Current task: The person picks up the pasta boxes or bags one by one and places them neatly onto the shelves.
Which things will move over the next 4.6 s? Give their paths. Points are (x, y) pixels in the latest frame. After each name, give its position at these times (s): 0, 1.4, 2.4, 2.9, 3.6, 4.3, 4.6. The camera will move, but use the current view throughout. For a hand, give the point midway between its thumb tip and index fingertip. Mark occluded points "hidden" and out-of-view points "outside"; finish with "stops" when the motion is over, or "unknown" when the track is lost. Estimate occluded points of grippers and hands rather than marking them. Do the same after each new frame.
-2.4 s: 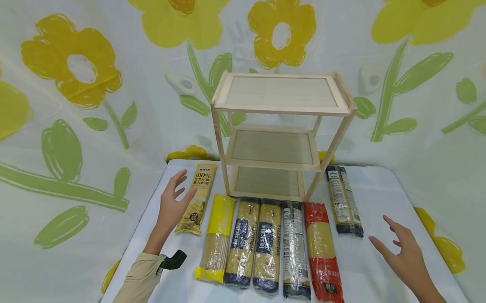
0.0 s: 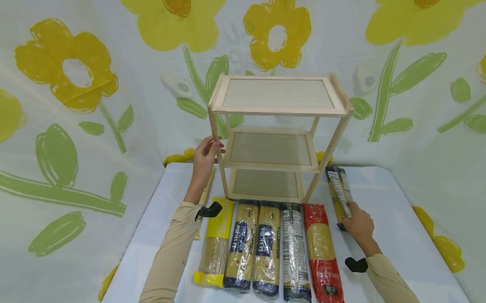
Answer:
dark blue spaghetti bag with white label: (342, 199) (364, 180) (379, 145) (384, 124) (376, 92) (344, 79) (332, 83)
right hand: (347, 212) (373, 191) (393, 157) (403, 135) (396, 101) (361, 84) (346, 83)

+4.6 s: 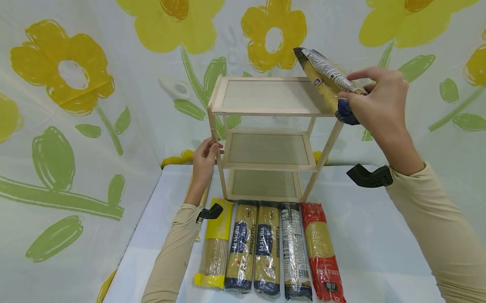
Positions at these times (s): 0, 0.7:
dark blue spaghetti bag with white label: (330, 84) (316, 91)
right hand: (343, 84) (319, 101)

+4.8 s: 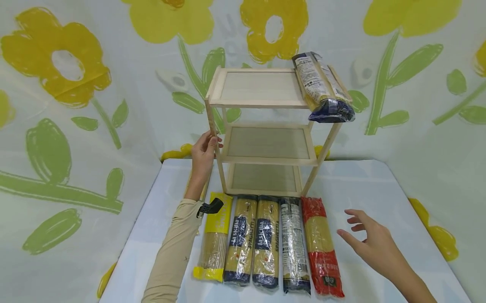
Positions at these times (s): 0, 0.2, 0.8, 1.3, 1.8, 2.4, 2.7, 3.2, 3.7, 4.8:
red spaghetti bag: (321, 245) (321, 245) (321, 245) (320, 244) (321, 244) (323, 243) (330, 243) (348, 231) (363, 208) (396, 152)
right hand: (339, 223) (336, 229) (329, 248) (322, 256) (321, 256) (329, 253) (335, 253) (354, 239) (368, 212) (411, 157)

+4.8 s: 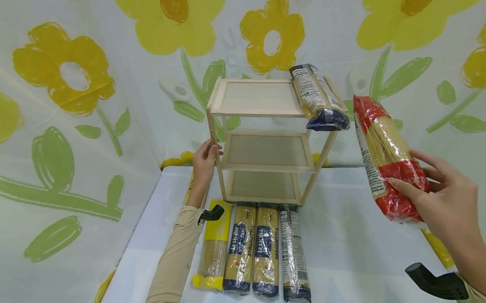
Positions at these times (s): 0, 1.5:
red spaghetti bag: (388, 158) (346, 77)
right hand: (404, 163) (366, 76)

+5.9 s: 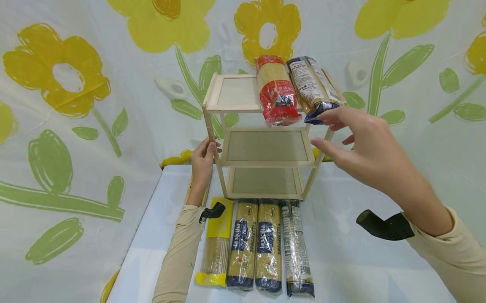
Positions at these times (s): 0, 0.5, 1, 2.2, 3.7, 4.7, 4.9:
dark blue spaghetti bag with white label: (296, 247) (296, 247) (296, 247) (296, 247) (294, 245) (286, 238) (281, 234)
right hand: (315, 134) (317, 167) (312, 193) (302, 240) (294, 252) (289, 245) (287, 242)

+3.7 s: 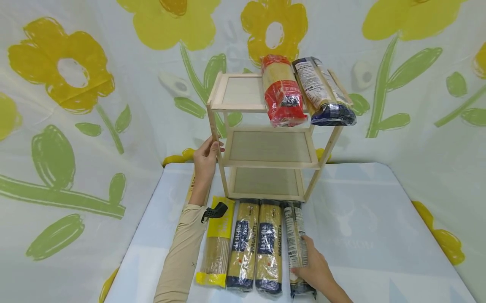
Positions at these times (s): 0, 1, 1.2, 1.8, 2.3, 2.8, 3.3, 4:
dark blue spaghetti bag with white label: (297, 247) (292, 241) (287, 237) (270, 220) (255, 196) (246, 140) (250, 98) (245, 77)
right hand: (296, 254) (292, 247) (290, 244) (277, 228) (266, 206) (256, 156) (252, 103) (238, 78)

